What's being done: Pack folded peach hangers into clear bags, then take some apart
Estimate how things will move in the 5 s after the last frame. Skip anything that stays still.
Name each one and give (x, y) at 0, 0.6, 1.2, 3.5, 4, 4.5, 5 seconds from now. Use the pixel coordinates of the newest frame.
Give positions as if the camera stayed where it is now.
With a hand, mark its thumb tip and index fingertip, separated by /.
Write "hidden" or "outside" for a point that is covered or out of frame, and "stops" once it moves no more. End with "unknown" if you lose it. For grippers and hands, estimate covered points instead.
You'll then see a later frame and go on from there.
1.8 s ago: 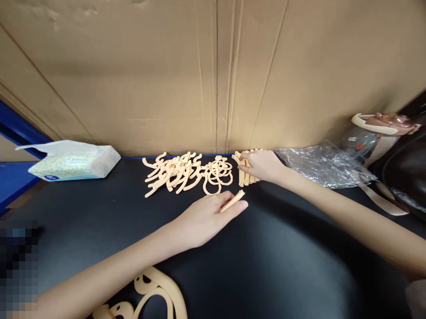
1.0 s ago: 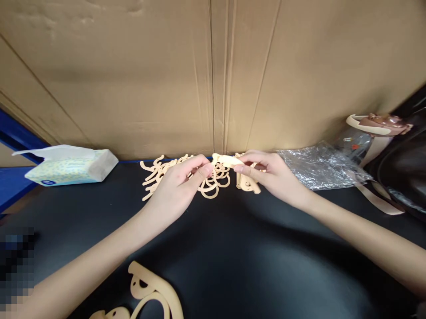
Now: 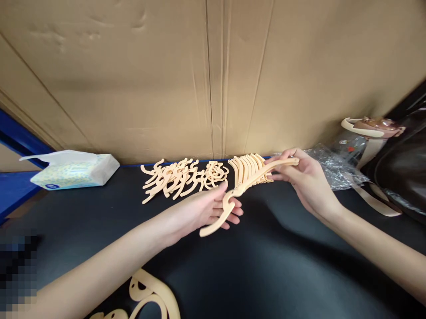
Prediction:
peach folding hanger: (152, 296) (152, 296) (152, 296) (177, 300) (231, 241) (242, 232) (287, 241)
partial peach folding hanger: (252, 181) (240, 196) (280, 158) hidden hidden hidden hidden
left hand: (233, 186)/(237, 211) (234, 195)/(231, 210) (174, 161)/(173, 164) (140, 307)/(182, 267) (229, 232)/(226, 223) (230, 204)/(231, 219) (246, 210)/(237, 237)
right hand: (275, 163)/(283, 164) (247, 200)/(243, 208) (268, 151)/(268, 151) unknown

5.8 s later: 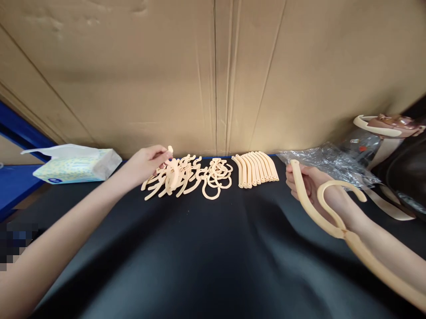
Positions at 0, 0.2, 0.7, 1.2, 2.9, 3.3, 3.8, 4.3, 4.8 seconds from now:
peach folding hanger: (341, 230) (306, 222) (256, 212) (221, 185) (228, 231) (257, 207) (301, 233) (311, 209) (262, 185)
peach hanger hook: hidden hidden hidden hidden hidden hidden (211, 226) (219, 175) hidden
left hand: (175, 153)/(169, 163) (176, 154)/(171, 160) (185, 156)/(180, 156) (231, 195)/(235, 191) (242, 200)/(223, 211) (226, 184)/(227, 198) (237, 197)/(225, 218) (230, 159)/(229, 167) (246, 173)/(247, 201)
right hand: (294, 163)/(289, 175) (294, 165)/(291, 173) (284, 182)/(289, 179) (267, 194)/(285, 202) (242, 158)/(244, 152) (242, 185)/(245, 194) (258, 196)/(238, 196) (274, 158)/(270, 168) (297, 175)/(298, 174)

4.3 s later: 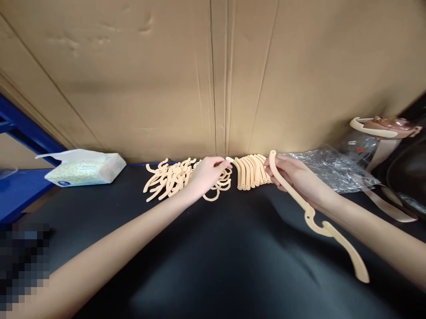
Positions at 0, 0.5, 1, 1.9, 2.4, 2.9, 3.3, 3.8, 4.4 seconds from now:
peach folding hanger: (306, 209) (258, 186) (256, 195) (277, 194) (273, 156) (264, 168) hidden hidden hidden
left hand: (229, 162)/(227, 170) (243, 175)/(244, 202) (249, 212)/(246, 214) (246, 190)/(240, 198) (237, 182)/(246, 175) (255, 196)/(264, 182) (238, 264)/(232, 219) (242, 297)/(235, 234) (231, 261)/(227, 217)
right hand: (270, 160)/(267, 170) (292, 176)/(294, 175) (279, 193)/(281, 194) (262, 168)/(259, 183) (275, 159)/(279, 159) (266, 174)/(261, 175) (271, 209)/(264, 193) outside (241, 250)/(231, 216)

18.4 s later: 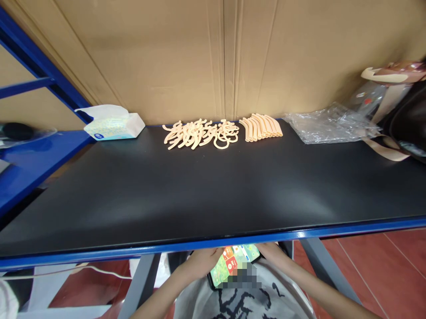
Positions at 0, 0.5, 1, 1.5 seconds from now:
black smartphone: (233, 265) (230, 268) (233, 259) (252, 251)
left hand: (230, 245)/(229, 238) (232, 246)/(230, 237) (230, 239)/(230, 233) (252, 234)/(259, 219)

